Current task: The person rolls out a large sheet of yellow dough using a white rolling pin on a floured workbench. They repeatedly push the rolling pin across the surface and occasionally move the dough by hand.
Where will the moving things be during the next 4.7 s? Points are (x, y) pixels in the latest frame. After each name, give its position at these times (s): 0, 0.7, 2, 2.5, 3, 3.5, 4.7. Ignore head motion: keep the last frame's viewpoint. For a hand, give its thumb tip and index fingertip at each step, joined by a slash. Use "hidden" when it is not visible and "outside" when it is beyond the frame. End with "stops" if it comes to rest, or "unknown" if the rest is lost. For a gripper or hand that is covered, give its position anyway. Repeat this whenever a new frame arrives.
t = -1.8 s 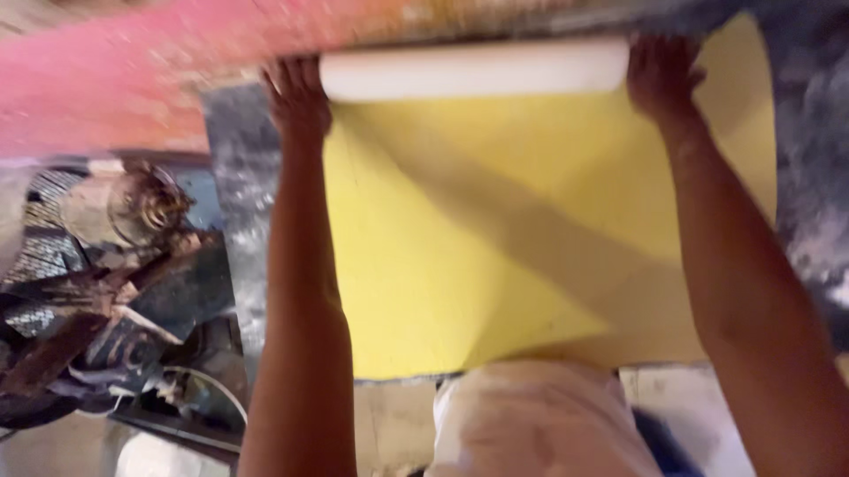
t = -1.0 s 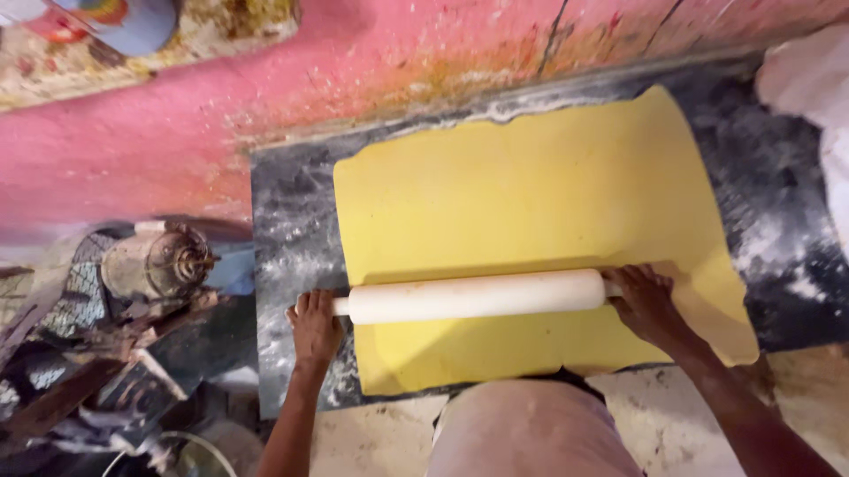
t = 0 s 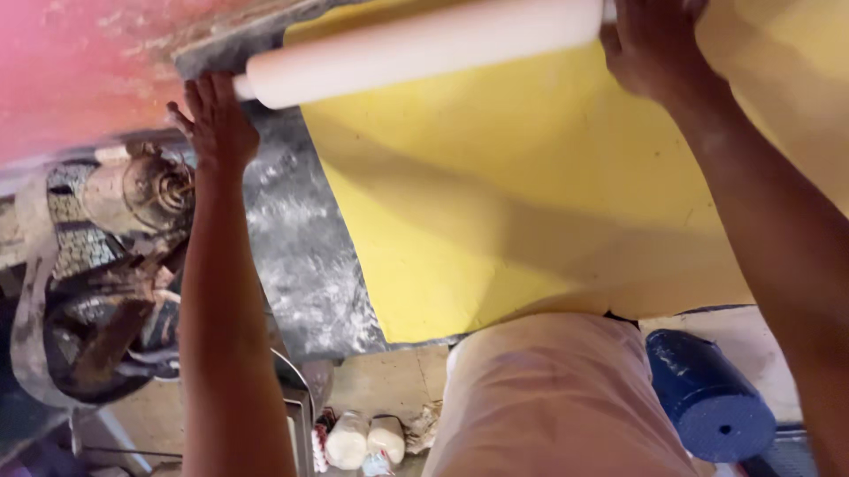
white rolling pin: (426, 48) (442, 285) (666, 275) outside (659, 115) (625, 256) (608, 88)
yellow dough sheet: (597, 152) (597, 152) (597, 152) (597, 152) (597, 152) (597, 152) (636, 209)
left hand: (237, 115)/(219, 72) (287, 351)/(283, 330) (493, 331)/(501, 310) (448, 51)/(447, 1) (463, 185)/(464, 143) (462, 303)/(470, 283) (552, 247)/(537, 209)
right hand: (624, 52)/(617, 9) (598, 310)/(604, 275) outside outside outside outside outside

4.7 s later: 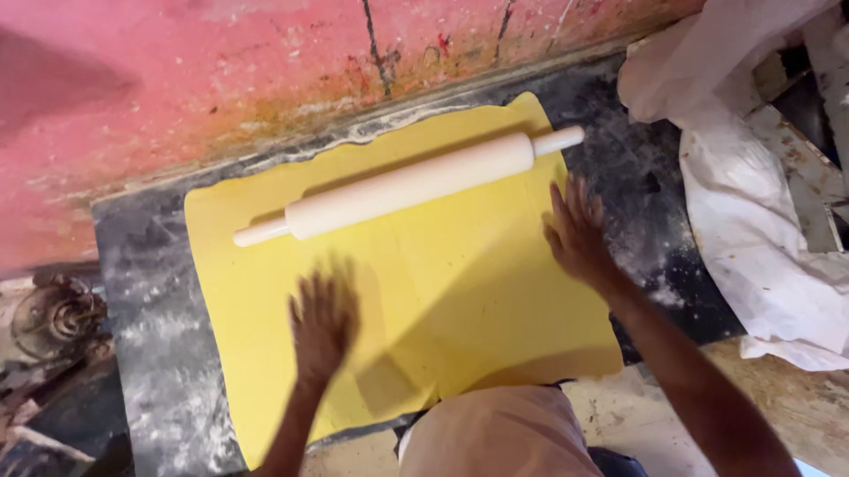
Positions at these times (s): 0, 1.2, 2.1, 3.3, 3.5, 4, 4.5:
white rolling pin: (411, 184) (411, 184) (411, 184) (490, 369) (439, 302) (457, 367) (437, 353)
yellow dough sheet: (405, 278) (401, 297) (392, 265) stops
left hand: (346, 311)/(327, 277) (336, 426)/(315, 393) (295, 359)/(274, 328) outside/(322, 453) (263, 401)/(269, 379) (271, 469)/(285, 439) (250, 469)/(257, 444)
right hand: (542, 225)/(552, 184) (410, 370)/(423, 327) (478, 292)/(481, 265) (589, 319)/(608, 328) (559, 287)/(577, 301) (557, 338)/(573, 345) (529, 324)/(543, 326)

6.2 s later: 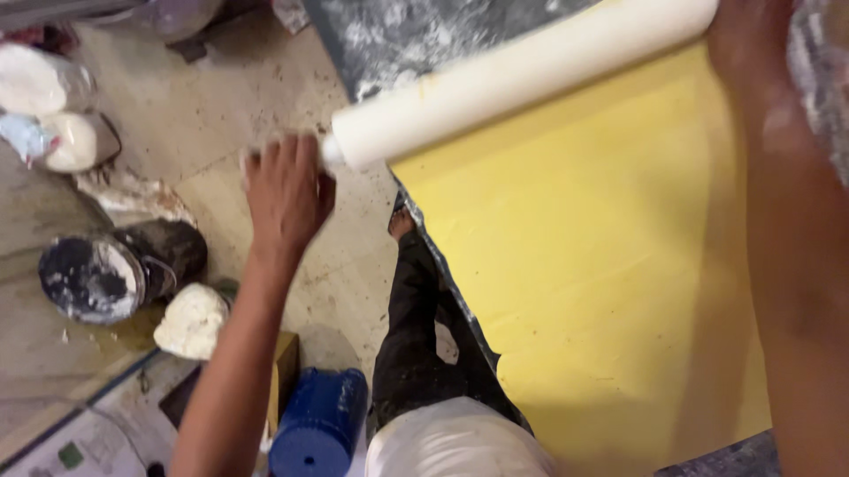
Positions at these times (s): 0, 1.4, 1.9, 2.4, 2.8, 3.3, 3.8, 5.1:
white rolling pin: (528, 73) (573, 147) (588, 319) (834, 163) outside (572, 276) (655, 201) (558, 309)
left hand: (321, 173)/(312, 147) (366, 201)/(358, 171) (477, 148)/(504, 142) outside outside (472, 61)/(516, 40) outside (446, 102)/(481, 109)
right hand: (724, 11)/(717, 10) (824, 68)/(823, 85) (671, 432)/(671, 425) outside outside (612, 408)/(652, 398) (683, 350)/(724, 345) (605, 453)/(647, 442)

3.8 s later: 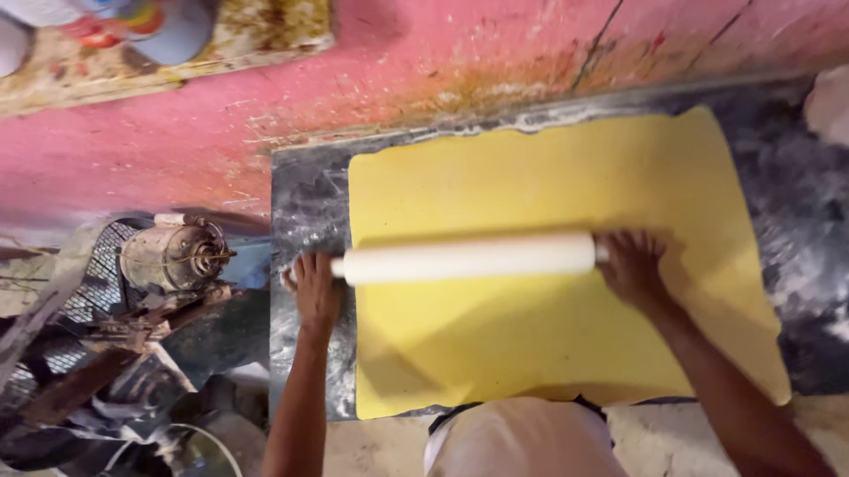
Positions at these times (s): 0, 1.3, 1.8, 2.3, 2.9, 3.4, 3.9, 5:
white rolling pin: (470, 258) (510, 349) (655, 226) (636, 140) (604, 241) (582, 151) (598, 157) (632, 116)
left hand: (331, 282)/(327, 261) (350, 362)/(365, 343) (514, 215)/(517, 195) (499, 146)/(509, 114) (465, 237)/(467, 217) (446, 172)/(450, 143) (446, 177)/(450, 154) (513, 185)/(509, 155)
right hand: (599, 264)/(599, 239) (669, 360)/(663, 325) (785, 260)/(793, 234) (761, 180)/(773, 149) (756, 271)/(750, 242) (715, 157)/(718, 139) (743, 169)/(743, 147) (756, 146)/(770, 119)

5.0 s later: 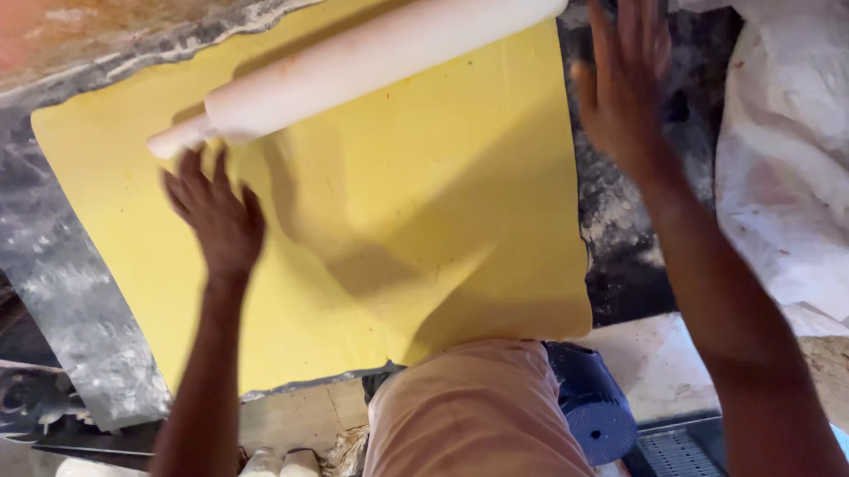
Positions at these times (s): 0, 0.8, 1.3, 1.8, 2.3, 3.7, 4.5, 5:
white rolling pin: (385, 52) (392, 101) (446, 280) (467, 372) (420, 383) (333, 240) (274, 250) (345, 428)
left hand: (252, 192)/(227, 154) (229, 201)/(214, 163) (276, 323)/(279, 294) (289, 397)/(302, 370) (266, 416)/(276, 383) (174, 275)/(169, 245) (124, 294)/(118, 262) (213, 451)/(218, 422)

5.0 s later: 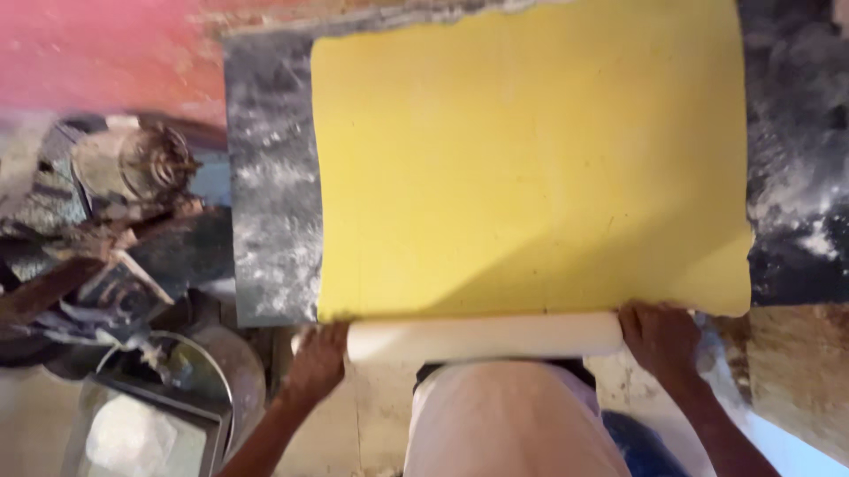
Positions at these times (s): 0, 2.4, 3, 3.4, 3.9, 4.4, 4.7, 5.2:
white rolling pin: (484, 337) hidden (361, 293) (351, 345) (419, 229) (289, 246) (231, 292) (433, 265)

